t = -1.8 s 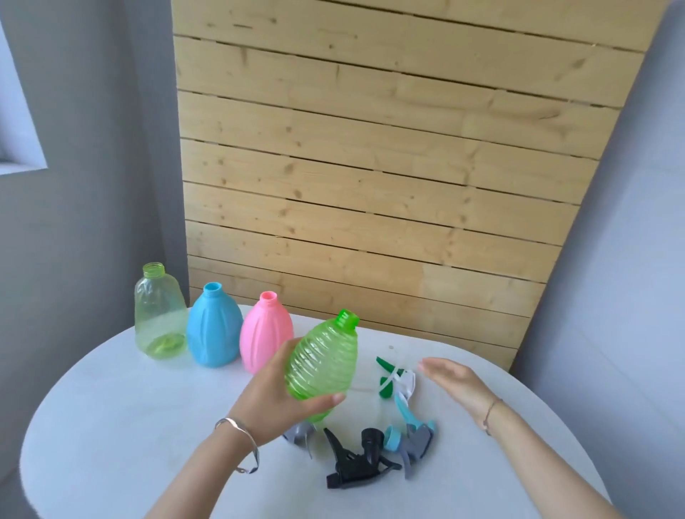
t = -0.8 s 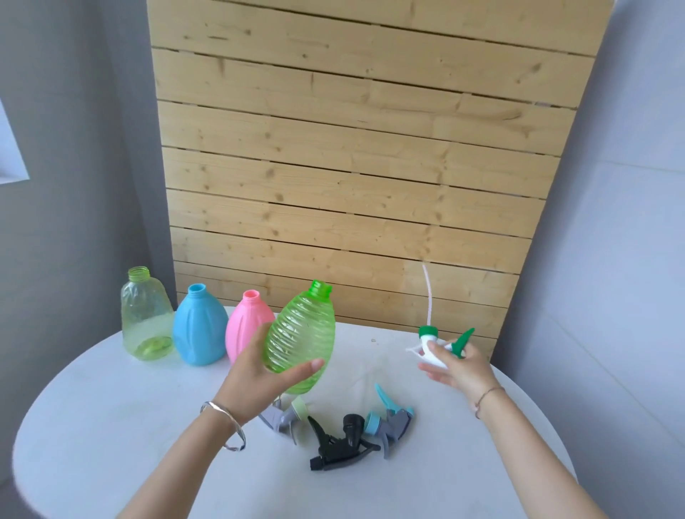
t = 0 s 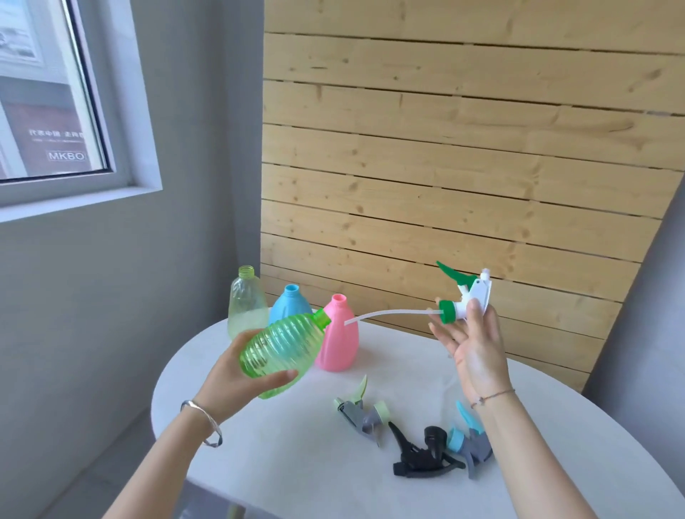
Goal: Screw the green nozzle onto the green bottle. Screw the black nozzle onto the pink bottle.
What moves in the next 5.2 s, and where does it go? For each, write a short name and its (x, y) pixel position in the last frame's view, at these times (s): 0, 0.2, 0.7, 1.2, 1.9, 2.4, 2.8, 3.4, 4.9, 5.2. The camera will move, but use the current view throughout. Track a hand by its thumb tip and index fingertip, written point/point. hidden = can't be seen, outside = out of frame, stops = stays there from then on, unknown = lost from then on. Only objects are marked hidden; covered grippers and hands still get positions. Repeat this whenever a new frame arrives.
green ribbed bottle: (284, 349) (294, 352) (325, 361) (339, 364) (340, 361) (342, 367) (340, 364) (342, 356) (385, 350) (382, 349)
green and white spray nozzle: (471, 295) (463, 292) (395, 313) (404, 312) (410, 312) (417, 331) (411, 320) (413, 311) (395, 295) (390, 293)
left hand: (293, 375)/(273, 335) (303, 378)/(282, 333) (327, 369)/(310, 335) (316, 337)/(337, 347) (328, 358)/(330, 345) (326, 354)/(325, 336) (321, 351)/(317, 342) (317, 337)/(328, 340) (305, 329)/(301, 328) (308, 339)/(305, 336)
right hand: (471, 300)/(460, 294) (463, 298)/(454, 287) (368, 342)/(373, 324) (379, 337)/(384, 315) (383, 336)/(385, 328) (382, 333)/(389, 355) (383, 337)/(381, 333) (392, 324)/(381, 312) (377, 320)/(385, 309) (373, 318)/(382, 305)

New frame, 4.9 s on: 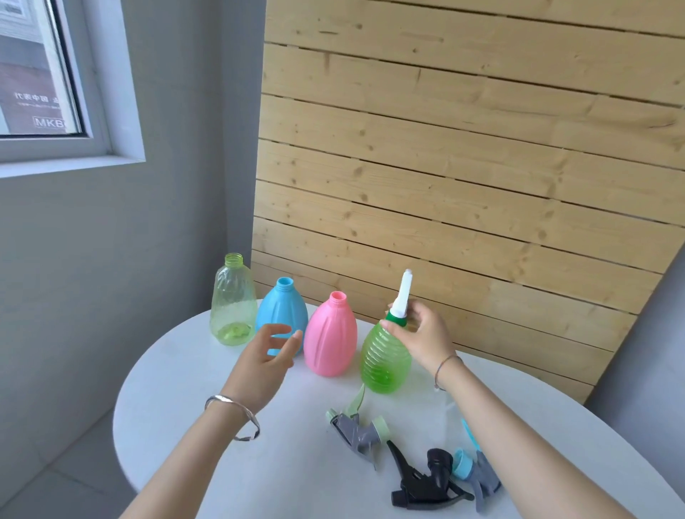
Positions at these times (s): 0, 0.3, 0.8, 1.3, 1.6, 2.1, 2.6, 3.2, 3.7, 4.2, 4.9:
pink bottle: (331, 336) (331, 336) (331, 336) (331, 336) (304, 342) (340, 423) (344, 417) (338, 399) (350, 413) (332, 397) (342, 402)
black spray nozzle: (427, 484) (427, 484) (427, 484) (427, 484) (427, 484) (427, 484) (426, 434) (528, 336) (487, 322) (421, 321) (431, 322)
left hand: (298, 331)/(294, 329) (301, 343)/(298, 338) (299, 345)/(300, 341) (294, 339)/(292, 329) (316, 362)/(283, 315) (348, 445)/(334, 364) (346, 439)/(314, 358) (341, 411)/(316, 353) (348, 428)/(333, 357) (297, 331)/(323, 341) (293, 338)/(330, 333)
right hand: (380, 324)/(389, 311) (375, 321)/(386, 307) (379, 327)/(406, 298) (316, 295)/(328, 273) (326, 306)/(321, 293) (410, 469)/(407, 433) (423, 453)/(419, 434) (547, 326)/(513, 332) (506, 312)/(469, 321) (385, 361)/(388, 351) (400, 341)/(391, 329)

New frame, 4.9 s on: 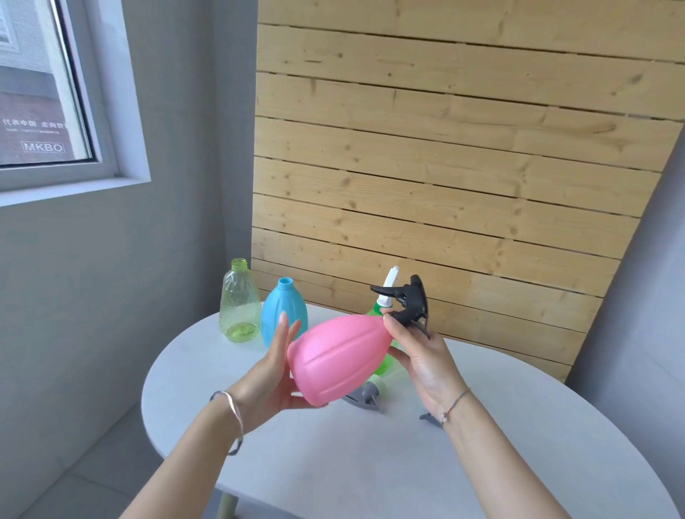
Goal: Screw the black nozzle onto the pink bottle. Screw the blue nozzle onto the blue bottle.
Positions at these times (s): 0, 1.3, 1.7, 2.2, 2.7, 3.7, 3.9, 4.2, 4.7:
pink bottle: (338, 357) (322, 334) (300, 319) (321, 330) (325, 330) (332, 329) stops
black spray nozzle: (410, 302) (399, 285) (353, 260) (335, 276) (342, 276) (337, 274) stops
blue bottle: (284, 312) (284, 312) (284, 312) (284, 312) (284, 312) (284, 312) (278, 320) (293, 333) (341, 363)
left hand: (297, 318)/(327, 316) (298, 311)/(316, 317) (267, 307)/(272, 314) (251, 324)/(242, 316) (252, 323)/(243, 316) (240, 321)/(237, 317) (241, 318)/(234, 313) (303, 358)/(273, 312) (353, 397)/(331, 346)
right hand: (385, 319)/(378, 311) (372, 300)/(363, 291) (325, 274)/(326, 270) (318, 294)/(321, 287) (325, 292)/(328, 287) (271, 283)/(281, 265) (274, 295)/(273, 283) (299, 294)/(304, 286) (429, 411)/(424, 374)

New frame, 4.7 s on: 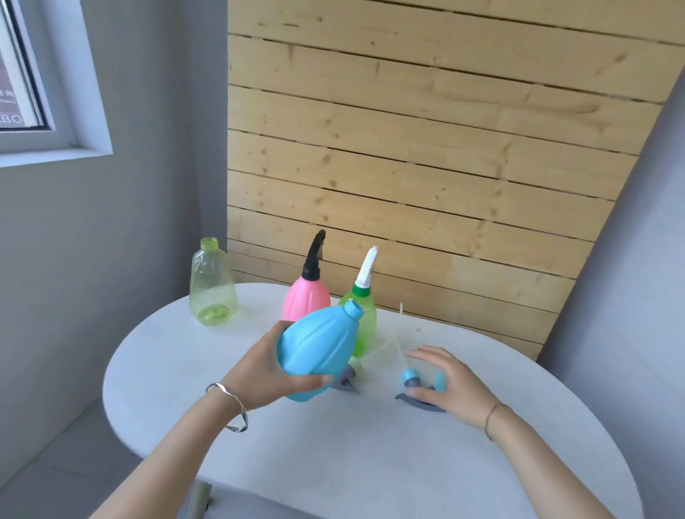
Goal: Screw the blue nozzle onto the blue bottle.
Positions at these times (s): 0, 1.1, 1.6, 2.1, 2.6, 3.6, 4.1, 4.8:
blue bottle: (318, 346) (292, 325) (275, 321) (278, 326) (312, 355) (313, 345) (308, 352) (288, 343)
blue and gray spray nozzle: (423, 393) (448, 303) (430, 307) (428, 310) (390, 334) (396, 332) (388, 330) (373, 328)
left hand: (329, 380)/(308, 329) (306, 347)/(278, 312) (290, 342)/(261, 304) (291, 351)/(266, 308) (313, 387)/(305, 327) (301, 318)/(296, 305) (300, 321)/(308, 334) (283, 311)/(287, 323)
right hand: (406, 391)/(402, 356) (458, 271)/(420, 269) (439, 272)/(404, 281) (431, 272)/(406, 288) (365, 338)/(370, 328) (366, 334)/(369, 326) (358, 341)/(358, 324) (344, 340)/(344, 322)

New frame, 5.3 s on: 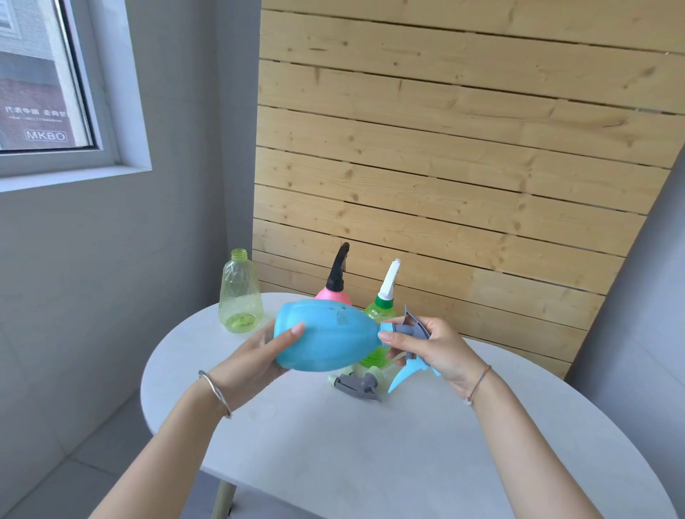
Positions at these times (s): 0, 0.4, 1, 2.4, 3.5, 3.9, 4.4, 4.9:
blue bottle: (325, 335) (320, 345) (326, 336) (315, 341) (199, 285) (197, 280) (251, 291) (278, 305)
blue and gray spray nozzle: (410, 338) (401, 340) (408, 339) (398, 338) (276, 254) (261, 237) (278, 229) (282, 249)
left hand: (302, 317)/(316, 314) (291, 311)/(320, 329) (300, 317)/(318, 312) (304, 321)/(304, 308) (165, 264)/(182, 258) (165, 273)/(158, 265) (197, 302)/(181, 298) (210, 304)/(207, 302)
right hand: (379, 336)/(378, 329) (372, 341)/(370, 333) (379, 337)/(380, 332) (370, 336)/(369, 330) (243, 270)/(248, 250) (265, 217)/(253, 232) (267, 225)/(268, 227) (264, 253)/(291, 249)

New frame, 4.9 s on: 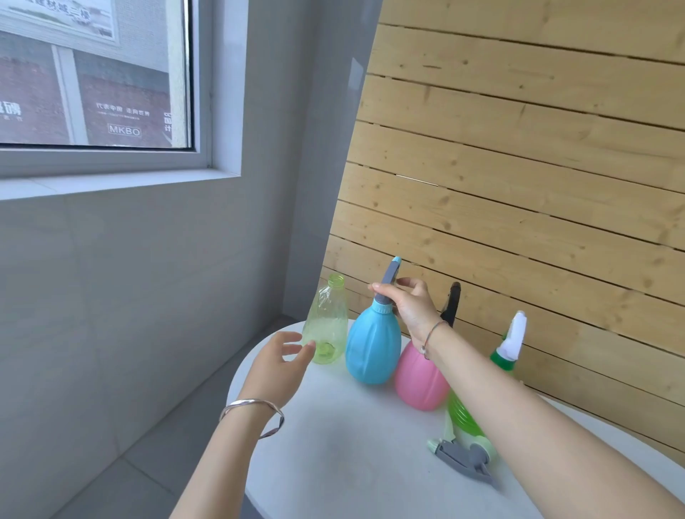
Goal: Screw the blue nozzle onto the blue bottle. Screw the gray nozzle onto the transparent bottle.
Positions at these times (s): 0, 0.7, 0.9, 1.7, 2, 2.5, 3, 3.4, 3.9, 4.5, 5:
transparent pale green bottle: (326, 320) (326, 320) (326, 320) (318, 334) (380, 370) (411, 410) (437, 415) (433, 413) (416, 414) (413, 411) (467, 443)
gray and pale green spray nozzle: (464, 457) (464, 457) (464, 457) (464, 457) (464, 457) (461, 455) (493, 442) (620, 350) outside outside (518, 362)
left hand: (310, 336)/(303, 331) (311, 336)/(303, 329) (310, 334)/(302, 328) (325, 341)/(284, 308) (406, 403)/(376, 347) (442, 446)/(409, 384) (476, 452)/(429, 378) (467, 447)/(427, 380) (442, 447)/(410, 379) (440, 446)/(406, 378) (501, 483)/(465, 406)
right hand: (369, 284)/(393, 281) (376, 288)/(399, 291) (377, 289)/(404, 292) (317, 308)/(319, 293) (420, 340)/(422, 326) (470, 469)/(467, 431) (497, 454)/(495, 440) (641, 361)/(618, 361) outside/(683, 329) outside/(664, 328) (533, 370)/(499, 379)

